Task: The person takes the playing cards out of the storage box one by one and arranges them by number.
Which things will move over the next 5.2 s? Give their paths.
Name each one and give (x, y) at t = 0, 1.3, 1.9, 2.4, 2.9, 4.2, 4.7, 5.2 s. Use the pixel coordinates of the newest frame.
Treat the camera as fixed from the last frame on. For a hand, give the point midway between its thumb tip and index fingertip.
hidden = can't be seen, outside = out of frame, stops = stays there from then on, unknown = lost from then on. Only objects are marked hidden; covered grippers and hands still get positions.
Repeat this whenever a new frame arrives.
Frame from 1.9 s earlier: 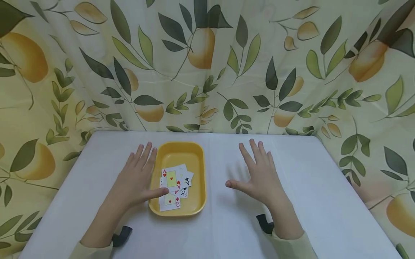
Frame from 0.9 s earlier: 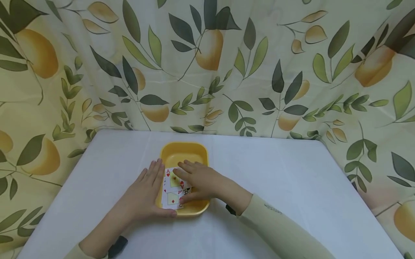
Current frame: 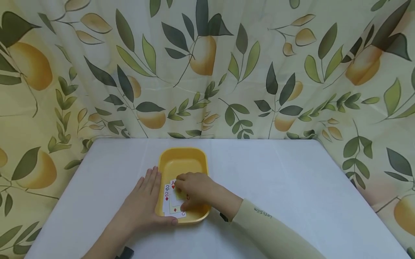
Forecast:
ace of hearts playing card: (179, 189) (196, 170) (216, 158) (221, 155) (222, 157) stops
right hand: (187, 200) (200, 171) (219, 158) (225, 156) (226, 158) (189, 186) (188, 201) (186, 199)

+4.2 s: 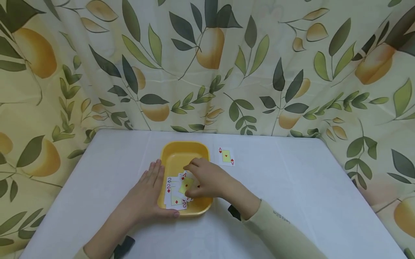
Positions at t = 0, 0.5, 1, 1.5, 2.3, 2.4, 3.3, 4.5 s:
ace of diamonds playing card: (187, 185) (184, 187) (182, 189) (183, 183) (211, 161) (214, 161) (234, 156) (246, 158)
right hand: (192, 181) (190, 195) (188, 194) (187, 184) (216, 161) (218, 161) (238, 156) (251, 157)

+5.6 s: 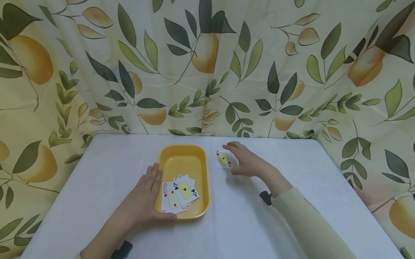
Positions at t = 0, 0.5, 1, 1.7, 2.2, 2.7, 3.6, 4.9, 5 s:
ace of clubs playing card: (185, 189) (185, 189) (184, 191) (184, 193) (183, 194) (188, 178) (230, 161) (261, 161) (261, 161)
right hand: (234, 158) (199, 180) (187, 194) (187, 198) (187, 199) (189, 181) (233, 162) (265, 160) (265, 161)

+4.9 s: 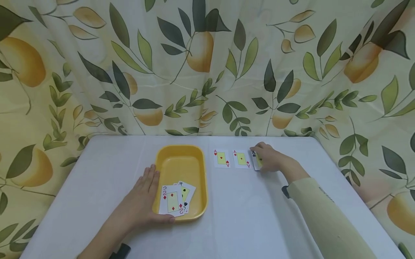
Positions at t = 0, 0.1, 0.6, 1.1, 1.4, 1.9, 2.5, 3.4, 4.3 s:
two of diamonds playing card: (172, 201) (172, 201) (172, 201) (172, 201) (172, 201) (173, 202) (172, 201) (180, 184) (218, 175)
right hand: (262, 159) (263, 160) (241, 161) (202, 181) (190, 189) (180, 200) (177, 203) (187, 185) (225, 175)

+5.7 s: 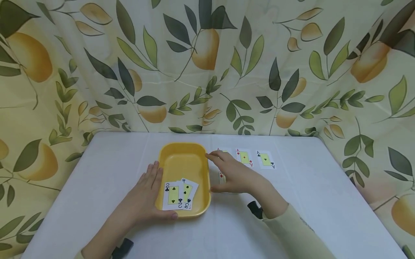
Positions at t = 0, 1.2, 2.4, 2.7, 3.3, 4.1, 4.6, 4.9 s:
two of clubs playing card: (173, 196) (173, 196) (181, 185) (191, 176) (219, 171) (241, 174) (247, 177) (248, 179)
right hand: (215, 172) (177, 198) (185, 187) (196, 178) (223, 170) (245, 173) (252, 176) (253, 178)

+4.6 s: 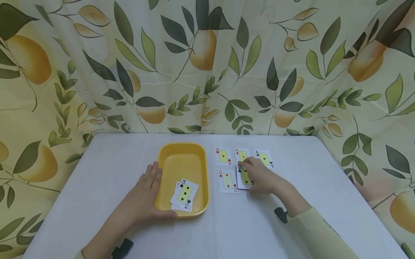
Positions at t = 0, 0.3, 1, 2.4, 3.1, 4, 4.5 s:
three of spades playing card: (185, 194) (185, 194) (185, 194) (181, 190) (176, 191) (178, 191) (189, 178)
right hand: (251, 175) (252, 177) (217, 177) (185, 192) (179, 191) (177, 194) (188, 179)

